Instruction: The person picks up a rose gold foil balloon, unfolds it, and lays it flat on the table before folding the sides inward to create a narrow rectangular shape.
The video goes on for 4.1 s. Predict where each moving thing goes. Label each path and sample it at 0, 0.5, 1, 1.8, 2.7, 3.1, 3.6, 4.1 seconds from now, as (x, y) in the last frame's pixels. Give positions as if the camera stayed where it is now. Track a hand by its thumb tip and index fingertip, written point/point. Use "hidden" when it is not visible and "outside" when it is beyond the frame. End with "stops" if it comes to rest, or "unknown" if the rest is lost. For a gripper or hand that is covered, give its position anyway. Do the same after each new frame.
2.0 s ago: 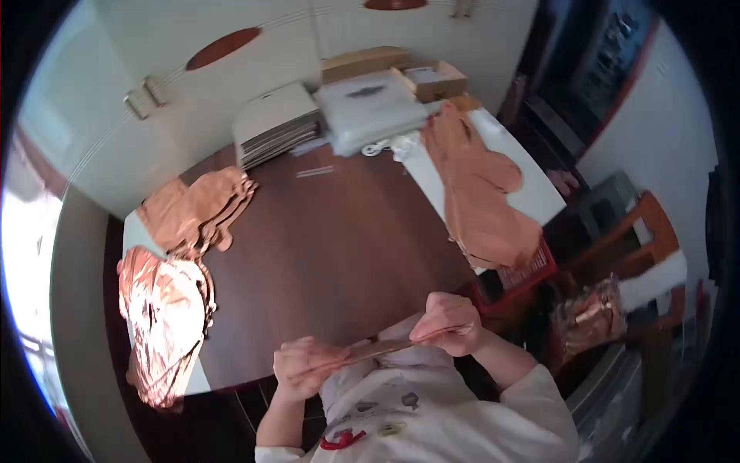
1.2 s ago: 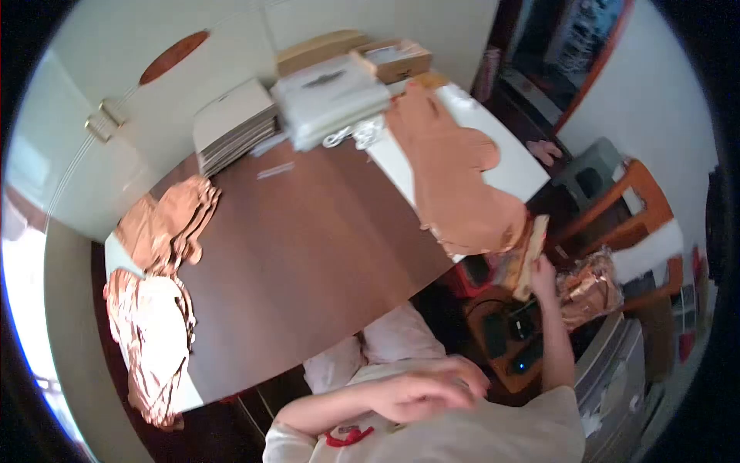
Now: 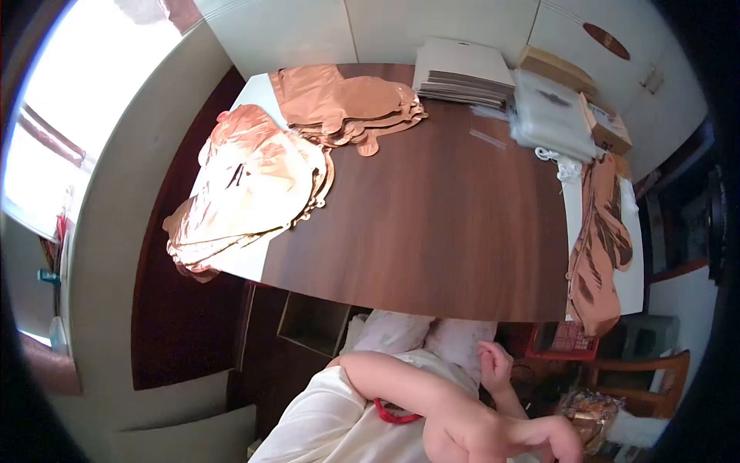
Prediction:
rose gold letter A foil balloon: (252, 185) (252, 185) (252, 185) (252, 185) (248, 181) (251, 179) (249, 180) (244, 171)
left hand: outside outside (306, 458)/(306, 438) (277, 319)/(273, 302) (283, 225)/(278, 219) (284, 216)/(282, 213) (270, 204)/(269, 210) (214, 184)/(215, 188)
right hand: (484, 350)/(479, 344) (281, 315)/(278, 321) (233, 308)/(222, 290) (301, 316)/(283, 318) unknown

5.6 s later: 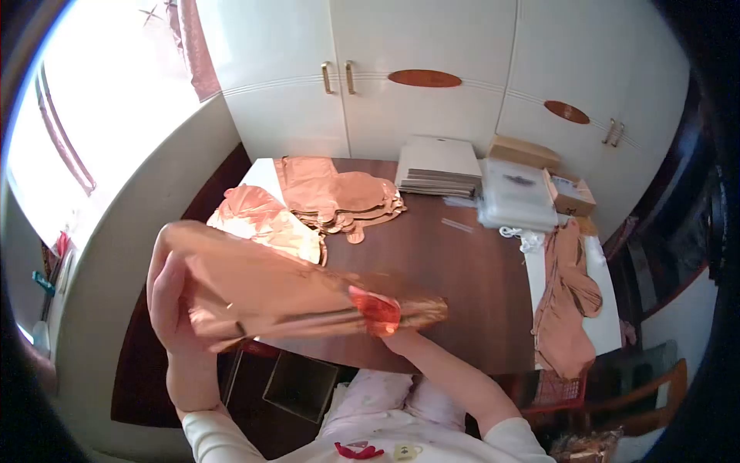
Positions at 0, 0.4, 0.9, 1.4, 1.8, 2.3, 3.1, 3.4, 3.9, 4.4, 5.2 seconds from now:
rose gold letter A foil balloon: (289, 295) (269, 344) (404, 303) (431, 309) (418, 305) stops
left hand: (171, 254)/(196, 235) (142, 299)/(151, 270) (437, 256)/(430, 256) (447, 295)/(445, 263) (301, 248)/(292, 227) (220, 247)/(208, 248) (228, 223)/(223, 224) (293, 193)/(278, 191) (300, 195)/(296, 201) (296, 207)/(294, 211) (331, 234)/(324, 231)
right hand: (367, 306)/(352, 297) (359, 376)/(347, 388) (481, 353)/(442, 355) (471, 378)/(470, 336) (428, 371)/(430, 354) (426, 370)/(427, 355) (426, 371)/(427, 354) (435, 355)/(434, 338) (446, 359)/(450, 341) (442, 367)/(446, 349) (442, 364)/(444, 348)

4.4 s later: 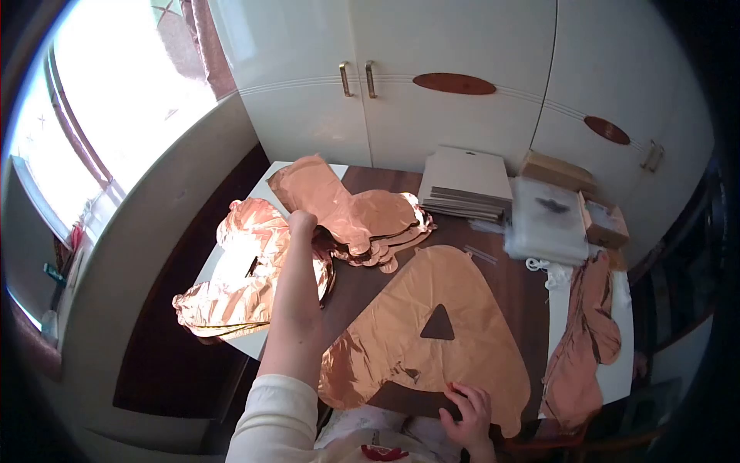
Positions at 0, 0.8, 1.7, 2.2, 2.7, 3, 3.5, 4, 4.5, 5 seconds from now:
rose gold foil balloon with red valve: (582, 341) (582, 341) (582, 341) (582, 341) (582, 341) (589, 341) (585, 342) (591, 339) (609, 354) (507, 352)
left hand: (310, 218)/(309, 221) (343, 255)/(337, 249) (309, 233)/(305, 217) (315, 237)/(308, 221) (323, 233)/(321, 219) (351, 241)/(352, 227) (549, 353)/(557, 338) (586, 366)/(573, 364) (614, 414)/(610, 408) (420, 376)/(416, 383)
right hand: (441, 411)/(448, 395) (441, 409)/(446, 394) (333, 247)/(332, 238) (346, 245)/(348, 229) (566, 353)/(586, 333) (573, 350)/(576, 345) (584, 351)/(584, 351) (596, 350)/(597, 346) (620, 407)/(625, 398) (535, 393)/(556, 369)

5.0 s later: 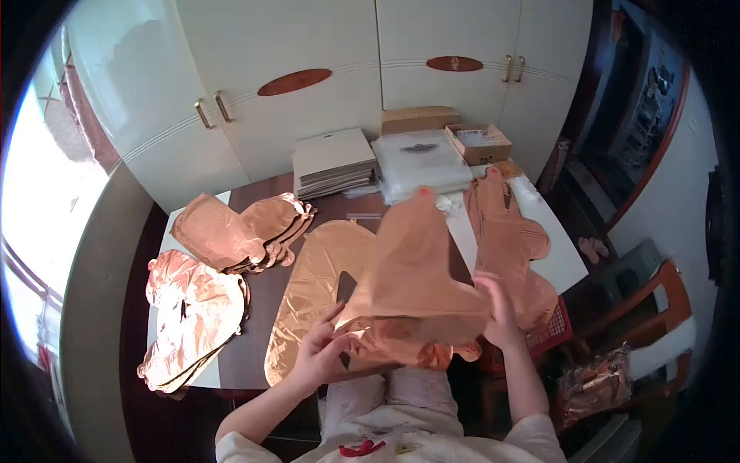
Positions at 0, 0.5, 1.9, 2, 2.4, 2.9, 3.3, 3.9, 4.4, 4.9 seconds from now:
rose gold foil balloon with red valve: (414, 284) (351, 294) (363, 301) (363, 301) (371, 308) (369, 296) (373, 298) (377, 296) (364, 279) (364, 279)
left hand: (344, 336)/(343, 343) (310, 325)/(311, 327) (321, 325)/(310, 295) (326, 320)/(314, 292) (323, 311)/(309, 283) (336, 289)/(330, 260) (348, 284)/(338, 256) (349, 282)/(336, 254) (348, 284)/(337, 255) (339, 278)/(328, 248)
right hand: (465, 308)/(473, 279) (372, 231)/(365, 222) (355, 276)/(345, 255) (356, 278)/(345, 256) (357, 288)/(343, 268) (367, 249)/(364, 224) (366, 248)/(362, 224) (367, 245)/(362, 225) (368, 240)/(365, 220) (367, 239)/(360, 222)

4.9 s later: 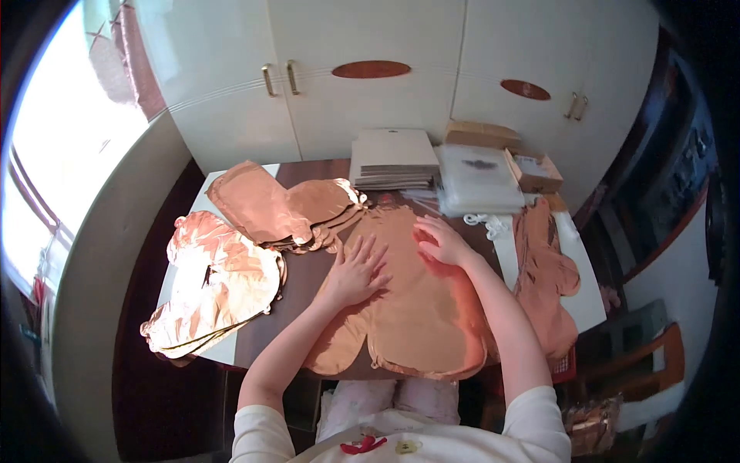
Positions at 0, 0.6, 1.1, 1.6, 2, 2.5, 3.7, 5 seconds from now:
rose gold foil letter balloon: (280, 205) (264, 205) (261, 206) (260, 208) (260, 206) (258, 206) (290, 251) (331, 279)
left hand: (387, 276)/(382, 244) (246, 246)/(242, 236) (260, 246)/(258, 234) (261, 244)/(256, 235) (264, 244)/(259, 233) (268, 247)/(265, 233) (270, 225)/(274, 223) (277, 241)/(285, 224)
right hand: (419, 243)/(415, 224) (273, 241)/(275, 234) (276, 231)/(281, 229) (276, 238)/(276, 235) (276, 234)/(281, 228) (273, 232)/(283, 230) (356, 310)/(349, 304) (408, 325)/(406, 318)

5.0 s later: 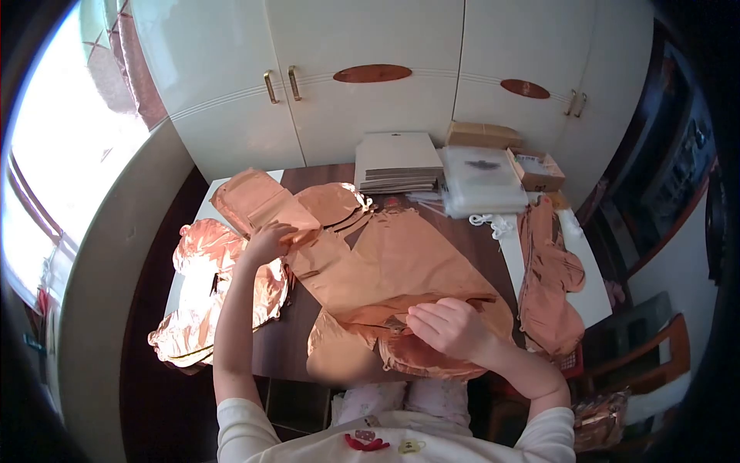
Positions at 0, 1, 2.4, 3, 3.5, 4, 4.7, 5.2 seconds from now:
rose gold foil letter balloon: (341, 284) (394, 307) (420, 297) stops
left hand: (284, 248)/(291, 230) (351, 292)/(359, 294) (390, 299)/(392, 263) (394, 310)/(395, 274) (393, 314)/(393, 275) (413, 308)/(414, 267) unknown
right hand: (420, 327)/(418, 320) (446, 366)/(443, 361) (447, 282)/(446, 264) (445, 279)/(443, 257) (442, 285)/(438, 263) (442, 287)/(438, 263) (447, 270)/(459, 255) (441, 279)/(451, 277)

